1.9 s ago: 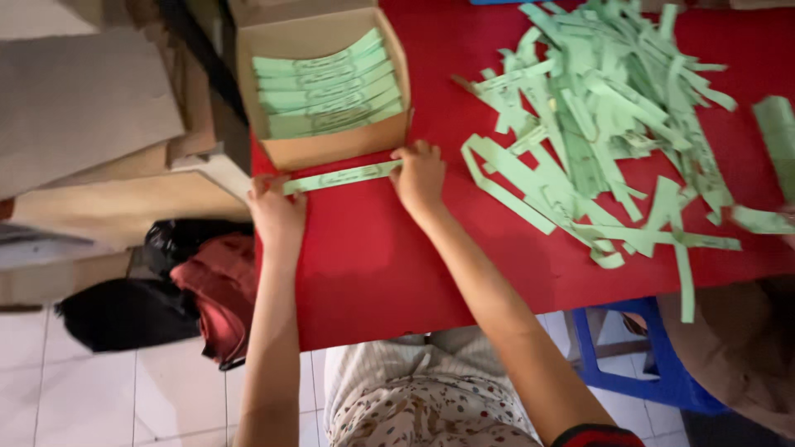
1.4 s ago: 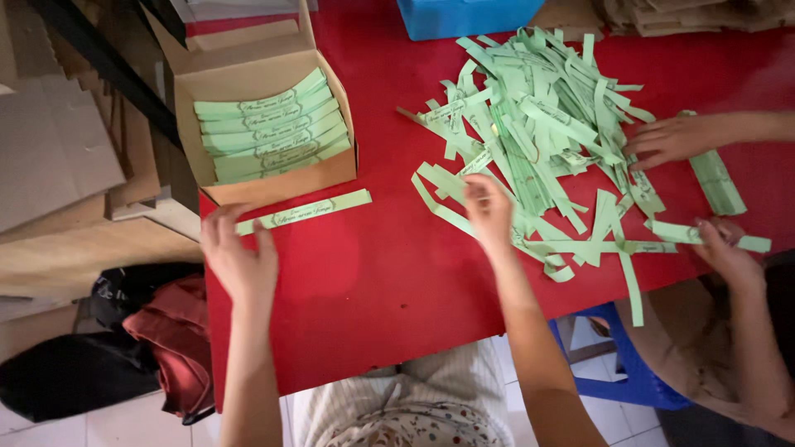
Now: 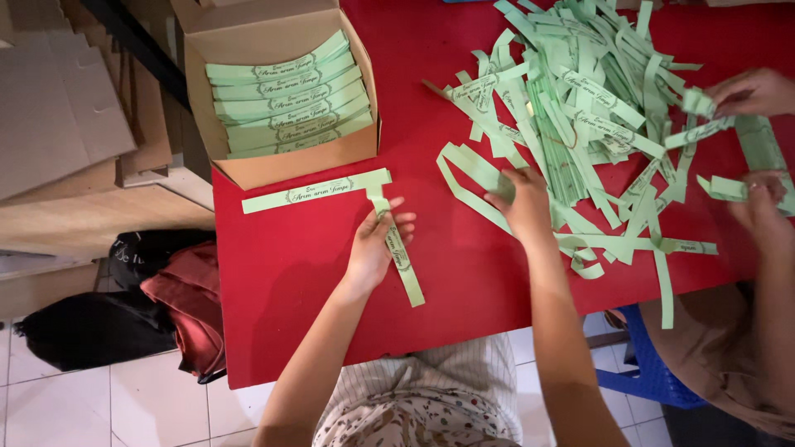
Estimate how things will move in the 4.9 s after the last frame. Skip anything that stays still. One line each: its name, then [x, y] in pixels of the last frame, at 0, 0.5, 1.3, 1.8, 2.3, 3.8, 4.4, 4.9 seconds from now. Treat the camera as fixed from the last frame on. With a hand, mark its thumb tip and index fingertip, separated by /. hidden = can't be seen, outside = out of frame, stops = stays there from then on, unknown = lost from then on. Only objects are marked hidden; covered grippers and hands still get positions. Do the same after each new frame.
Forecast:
bundle of green paper labels: [396, 246] [395, 245] [398, 243] [407, 242] [397, 225] [405, 229] [401, 224] [422, 222]
left hand: [389, 213]/[398, 201] [380, 213]/[395, 201] [377, 210]/[395, 198] [391, 211]/[407, 198] [381, 208]/[397, 193] [391, 222]/[379, 216] [378, 205]/[383, 209] [379, 214]/[395, 197]
right hand: [486, 198]/[502, 174] [493, 196]/[504, 176] [495, 192]/[505, 175] [429, 222]/[427, 209] [399, 239]/[398, 213] [413, 229]/[415, 220] [393, 229]/[419, 197] [430, 227]/[427, 214]

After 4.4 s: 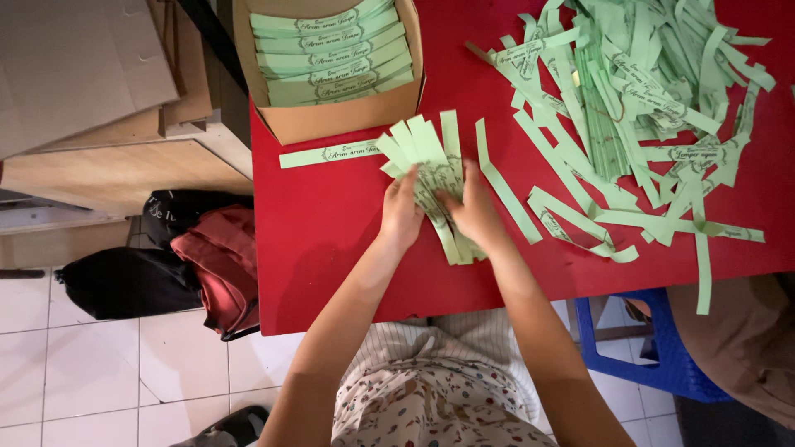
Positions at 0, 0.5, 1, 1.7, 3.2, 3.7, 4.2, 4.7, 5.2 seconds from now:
bundle of green paper labels: [436, 187] [459, 185] [413, 171] [432, 203] [425, 220] [431, 221] stops
left hand: [413, 167]/[417, 173] [416, 174]/[432, 159] [406, 164]/[443, 156] [429, 212]/[434, 185] [419, 221]/[417, 218] [380, 222]/[383, 218] [383, 223]/[390, 213] [394, 226]/[386, 204] [404, 229]/[402, 185]
right hand: [429, 190]/[457, 160] [469, 189]/[466, 177] [429, 209]/[436, 181] [481, 219]/[480, 212] [469, 228]/[464, 219] [467, 232]/[475, 227] [481, 229]/[483, 225] [495, 226]/[491, 225] [494, 229]/[488, 225]

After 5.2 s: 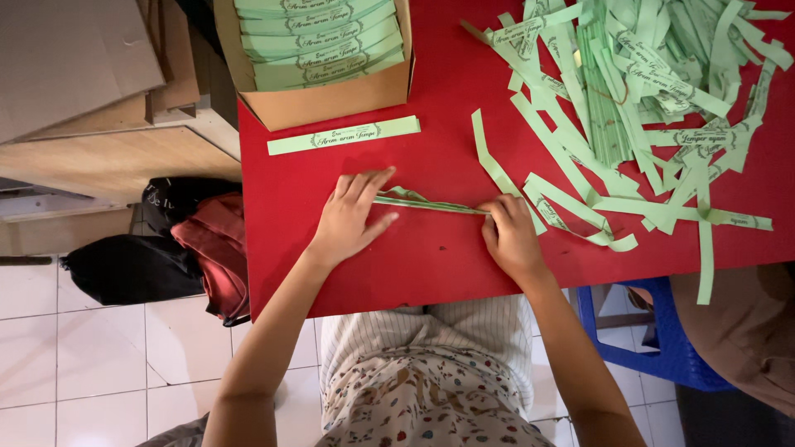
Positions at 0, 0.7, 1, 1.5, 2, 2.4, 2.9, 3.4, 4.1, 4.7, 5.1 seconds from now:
bundle of green paper labels: [427, 205] [432, 205] [432, 206] [432, 201] [433, 200] [429, 202] [416, 205] [360, 161] [337, 134] stops
left hand: [393, 216]/[390, 171] [372, 201]/[371, 196] [378, 208]/[380, 189] [375, 204]/[377, 198] [374, 205]/[379, 200] [375, 206]/[378, 201] [362, 209]/[362, 207] [298, 166]/[292, 160] [280, 146]/[273, 134] [287, 141]/[284, 139] [289, 159]/[288, 139]
right hand: [487, 216]/[481, 212] [489, 213]/[492, 208] [480, 215]/[482, 198] [481, 216]/[486, 190] [484, 211]/[481, 191] [474, 213]/[475, 200] [470, 207]/[473, 205] [426, 159]/[430, 149] [393, 123]/[390, 108] [390, 138]/[383, 116] [398, 134]/[390, 122]

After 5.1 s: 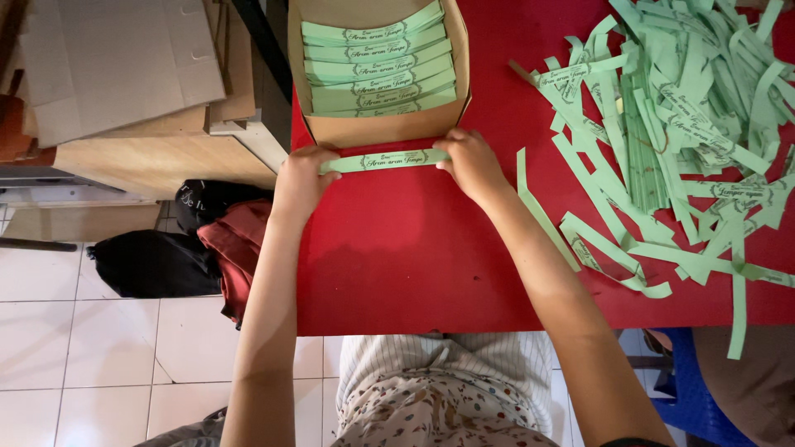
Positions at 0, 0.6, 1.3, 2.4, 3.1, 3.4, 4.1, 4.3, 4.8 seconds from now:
thin bundle of green paper labels: [539, 212] [539, 212] [539, 212] [512, 214] [501, 253] [488, 211] [478, 216] [476, 218] [471, 210]
green paper label strip: hidden hidden hidden [612, 190] [612, 190] [612, 190] [603, 187] [608, 175] [577, 190]
left hand: [336, 178]/[338, 160] [337, 181]/[342, 153] [332, 179]/[337, 159] [512, 193]/[533, 189] [515, 254]/[520, 236] [479, 189]/[505, 186] [472, 187]/[491, 183] [470, 192]/[484, 185] [471, 188]/[489, 181]
right hand: [443, 164]/[437, 151] [442, 167]/[435, 144] [445, 165]/[440, 151] [529, 241]/[527, 228] [510, 235]/[509, 219] [487, 253]/[529, 217] [593, 213]/[614, 205] [606, 204]/[611, 203] [563, 225]/[562, 222]

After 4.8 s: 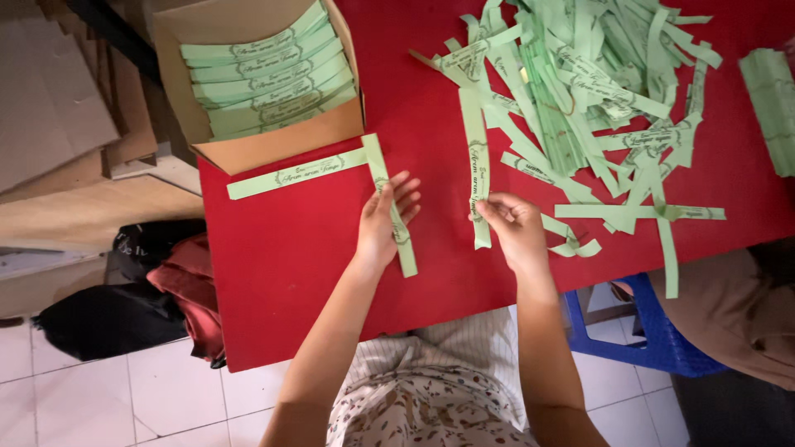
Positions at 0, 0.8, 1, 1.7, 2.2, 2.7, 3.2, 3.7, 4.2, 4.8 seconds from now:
thin bundle of green paper labels: [390, 206] [383, 206] [382, 201] [380, 193] [380, 201] [400, 214] [407, 213] [406, 210] [399, 211] [396, 210]
left hand: [386, 184]/[404, 174] [358, 181]/[380, 191] [361, 182]/[388, 187] [357, 168]/[370, 185] [374, 183]/[382, 171] [398, 175]/[396, 205] [409, 192]/[420, 190] [409, 191]/[422, 183] [403, 191]/[415, 185] [398, 190]/[409, 185]
right hand: [477, 204]/[477, 201] [411, 239]/[410, 224] [415, 242]/[412, 231] [432, 252]/[418, 230] [416, 258]/[407, 250] [489, 72]/[507, 61] [499, 78]/[514, 58] [558, 60]/[581, 30] [505, 98]/[515, 92] [503, 89]/[520, 86]

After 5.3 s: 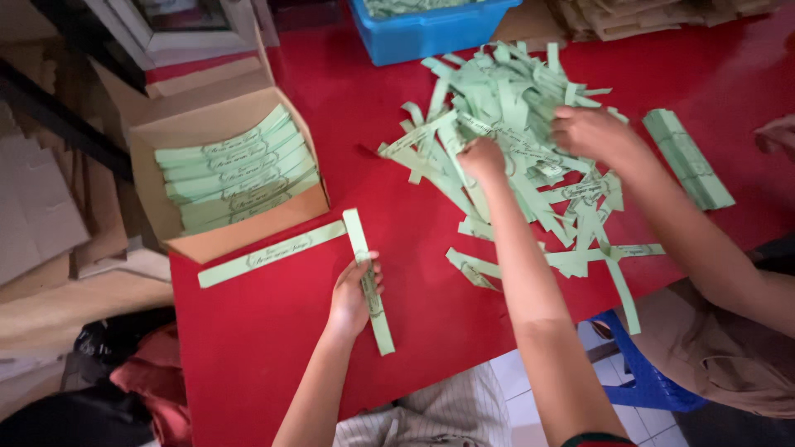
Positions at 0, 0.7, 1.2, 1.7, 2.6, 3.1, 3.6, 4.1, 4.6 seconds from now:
loose bunch of green paper labels: [467, 170] [502, 127] [537, 133] [383, 273] [392, 263] [413, 251] [445, 227] [438, 255] [400, 269]
right hand: [463, 158]/[460, 161] [510, 119]/[512, 115] [559, 101]/[553, 106] [382, 271]/[383, 259] [382, 268]/[388, 264] [407, 252]/[415, 244] [451, 240]/[454, 236] [438, 249]/[445, 240] [400, 280]/[411, 263]

